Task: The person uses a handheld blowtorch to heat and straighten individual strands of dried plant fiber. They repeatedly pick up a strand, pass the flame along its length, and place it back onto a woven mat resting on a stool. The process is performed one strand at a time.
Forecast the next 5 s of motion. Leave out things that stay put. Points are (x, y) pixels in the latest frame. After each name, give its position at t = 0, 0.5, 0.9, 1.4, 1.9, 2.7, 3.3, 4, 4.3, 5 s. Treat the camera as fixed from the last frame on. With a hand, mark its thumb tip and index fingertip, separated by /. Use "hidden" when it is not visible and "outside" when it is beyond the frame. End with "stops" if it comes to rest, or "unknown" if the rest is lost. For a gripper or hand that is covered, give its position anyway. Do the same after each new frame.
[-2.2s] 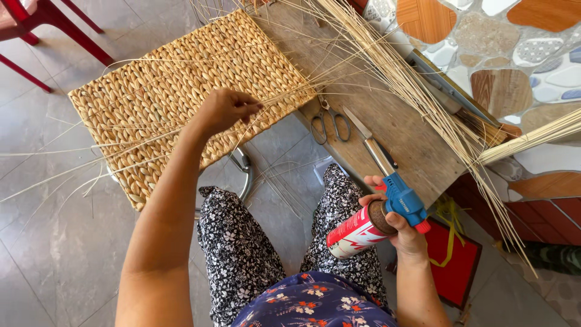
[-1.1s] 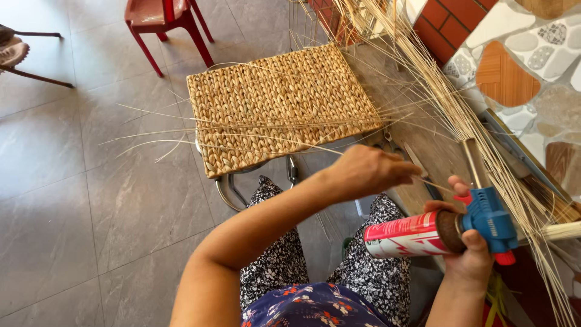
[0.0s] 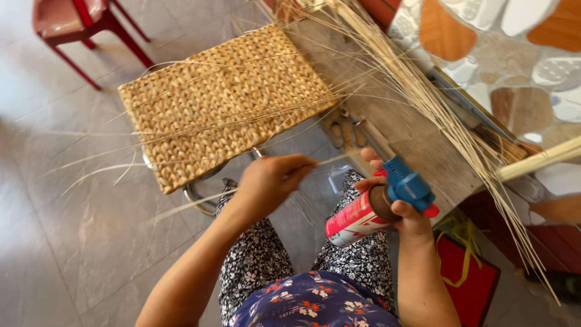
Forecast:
blue blowtorch on red and white gas canister: (383, 202) (392, 216) (381, 212) (403, 182) (383, 205) (395, 192) (360, 220) (339, 208) (364, 190) (364, 220)
thin pale dried fiber strand: (259, 183) (274, 175) (282, 176) (281, 180) (277, 180) (280, 178) (282, 172) (315, 192) (318, 183) (264, 164)
left hand: (309, 171)/(314, 165) (244, 204)/(249, 196) (239, 212)/(245, 203) (237, 217)/(242, 208) (240, 214)/(245, 204) (243, 211)/(249, 202) (256, 193)/(261, 188) (302, 201)/(306, 195) (267, 210)/(271, 207) (240, 188)/(245, 184)
right hand: (398, 207)/(378, 164) (403, 217)/(385, 182) (386, 213)/(372, 180) (411, 175)/(402, 151) (390, 204)/(373, 173) (402, 187)/(391, 159) (363, 225)/(348, 190) (339, 213)/(325, 177) (369, 191)/(353, 154) (366, 227)/(350, 193)

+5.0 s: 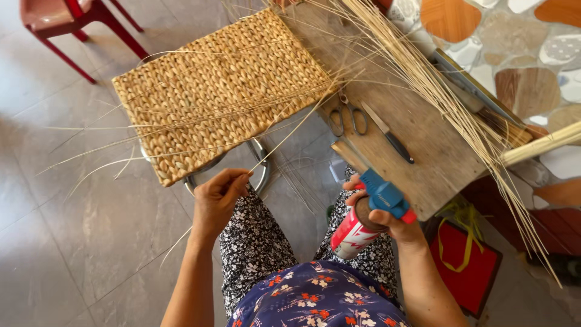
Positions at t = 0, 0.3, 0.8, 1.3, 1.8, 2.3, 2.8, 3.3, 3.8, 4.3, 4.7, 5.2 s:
blue blowtorch on red and white gas canister: (370, 211) (357, 214) (359, 202) (362, 197) (340, 199) (355, 189) (337, 218) (343, 211) (329, 206) (359, 176) (346, 197) (345, 201)
thin pale dried fiber strand: (268, 155) (269, 159) (265, 166) (276, 169) (308, 173) (277, 176) (259, 166) (261, 168) (303, 177) (306, 175) (266, 156) (273, 153)
left hand: (244, 180)/(249, 176) (245, 181)/(249, 177) (244, 185)/(248, 180) (261, 185)/(266, 180) (277, 195)/(283, 190) (248, 198)/(251, 192) (244, 180)/(245, 176) (244, 184)/(247, 179) (275, 197)/(280, 194) (252, 210)/(256, 206) (237, 190)/(241, 185) (243, 189)/(247, 185)
right hand: (373, 218)/(355, 183) (360, 221)/(343, 189) (363, 203)/(348, 171) (367, 201)/(349, 164) (338, 211)/(322, 167) (356, 192)/(343, 155) (334, 224)/(324, 187) (342, 214)/(332, 181) (328, 214)/(315, 176) (354, 182)/(345, 144) (343, 205)/(328, 166) (343, 207)/(331, 172)

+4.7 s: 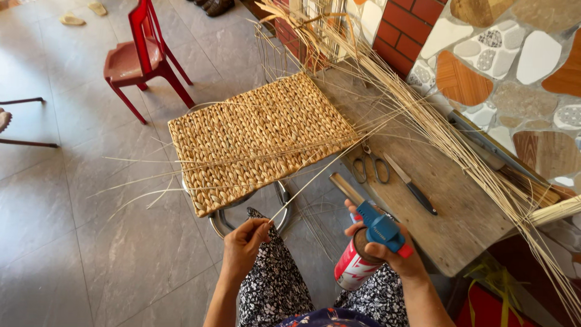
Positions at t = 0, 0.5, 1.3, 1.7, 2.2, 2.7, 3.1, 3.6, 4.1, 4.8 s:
blue blowtorch on red and white gas canister: (370, 243) (369, 247) (345, 248) (368, 231) (366, 250) (376, 238) (355, 255) (341, 232) (361, 229) (370, 241)
thin pale dried fiber strand: (295, 196) (302, 194) (333, 206) (342, 207) (292, 189) (295, 187) (295, 187) (338, 199) (351, 168) (319, 170)
left hand: (266, 226)/(269, 222) (271, 225)/(275, 222) (303, 236)/(308, 235) (286, 241)/(289, 239) (265, 218)/(269, 216) (266, 218)/(269, 215) (267, 218)/(270, 214) (293, 236)/(298, 230) (266, 233)/(270, 229) (263, 225)/(265, 221)
right hand: (367, 249)/(354, 211) (367, 251)/(356, 218) (340, 259)/(330, 218) (364, 236)/(355, 201) (363, 259)/(350, 220) (377, 242)/(365, 205) (356, 264)/(342, 224) (339, 237)/(329, 203) (362, 235)/(351, 195) (371, 244)/(360, 208)

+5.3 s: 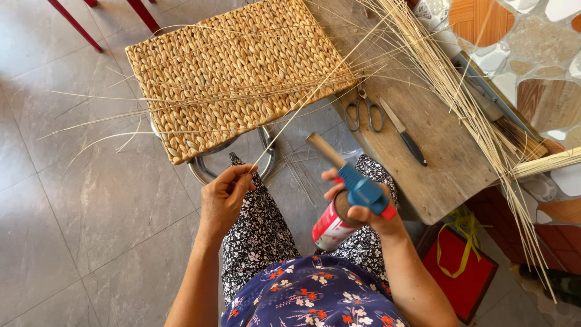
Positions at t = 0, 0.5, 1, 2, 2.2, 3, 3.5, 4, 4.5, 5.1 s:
blue blowtorch on red and white gas canister: (350, 205) (311, 200) (316, 183) (336, 200) (352, 194) (370, 185) (371, 180) (371, 180) (374, 176) (372, 197)
thin pale dried fiber strand: (295, 115) (316, 124) (332, 120) (261, 139) (239, 124) (117, 40) (186, 69) stops
thin pale dried fiber strand: (220, 130) (220, 130) (220, 130) (220, 130) (220, 130) (220, 130) (220, 130) (220, 130) (258, 110) (279, 155)
left hand: (249, 175)/(252, 167) (270, 183)/(275, 178) (261, 192)/(266, 183) (235, 180)/(240, 176) (223, 174)/(228, 169) (52, 154)/(56, 155) (91, 123)/(92, 118) (300, 133)/(301, 120) (305, 97)/(306, 94) (347, 149)/(347, 146)
right hand: (351, 216)/(334, 176) (308, 212)/(297, 166) (313, 189)/(301, 150) (331, 207)/(321, 173) (351, 193)/(344, 162) (374, 177)/(367, 157) (376, 174)/(384, 154) (373, 174)/(382, 154) (377, 168)/(385, 147) (377, 198)/(372, 162)

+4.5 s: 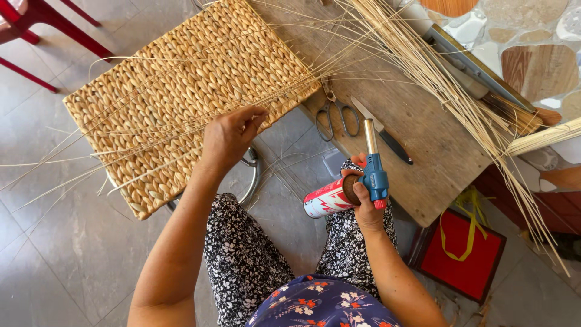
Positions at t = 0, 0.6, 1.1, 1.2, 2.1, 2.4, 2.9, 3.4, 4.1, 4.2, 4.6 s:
blue blowtorch on red and white gas canister: (354, 190) (353, 223) (355, 234) (365, 240) (381, 201) (367, 224) (382, 200) (334, 238) (342, 250) (339, 253) (356, 229)
thin pale dried fiber strand: (213, 141) (244, 193) (270, 195) (257, 194) (259, 192) (260, 193) (264, 191) (275, 199) (268, 193) (268, 192) (285, 176)
left hand: (263, 118)/(264, 113) (318, 174)/(318, 169) (263, 217)/(262, 208) (244, 220)/(244, 211) (230, 237)/(230, 228) (232, 235)/(233, 226) (234, 236)/(235, 227) (262, 219)/(263, 210) (247, 226)/(248, 217) (247, 225)/(247, 217) (240, 224)/(245, 216)
right hand: (356, 184)/(363, 154) (358, 228)/(349, 180) (358, 246)/(345, 193) (367, 250)/(351, 197) (383, 208)/(367, 160) (369, 232)/(350, 186) (389, 204)/(372, 157) (334, 250)/(317, 203) (341, 263)/(324, 218) (338, 269)/(321, 224) (356, 236)/(342, 189)

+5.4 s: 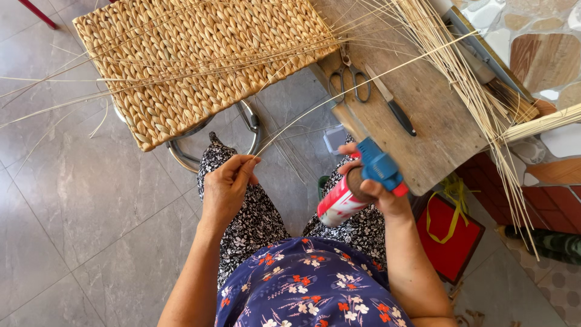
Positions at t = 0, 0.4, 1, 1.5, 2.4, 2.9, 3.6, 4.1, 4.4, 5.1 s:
blue blowtorch on red and white gas canister: (363, 183) (326, 176) (353, 187) (359, 180) (338, 180) (354, 178) (345, 196) (349, 178) (342, 164) (329, 203)
thin pale dried fiber strand: (304, 115) (311, 151) (259, 160) (263, 158) (304, 160) (280, 148) (272, 150) (290, 154) (310, 148) (289, 122)
left hand: (253, 162)/(258, 160) (289, 168)/(289, 162) (249, 170)/(252, 165) (252, 170)/(255, 165) (291, 173)/(294, 166) (258, 172)/(260, 167) (259, 165)/(261, 161) (276, 169)/(278, 165) (275, 178)/(279, 172) (249, 166)/(251, 162)
right hand: (364, 187)/(351, 150) (325, 182)/(315, 143) (352, 195)/(337, 157) (357, 180)/(348, 149) (342, 185)/(328, 145) (353, 183)/(341, 144) (342, 201)/(329, 169) (349, 181)/(338, 144) (339, 167)/(332, 130) (327, 213)/(314, 175)

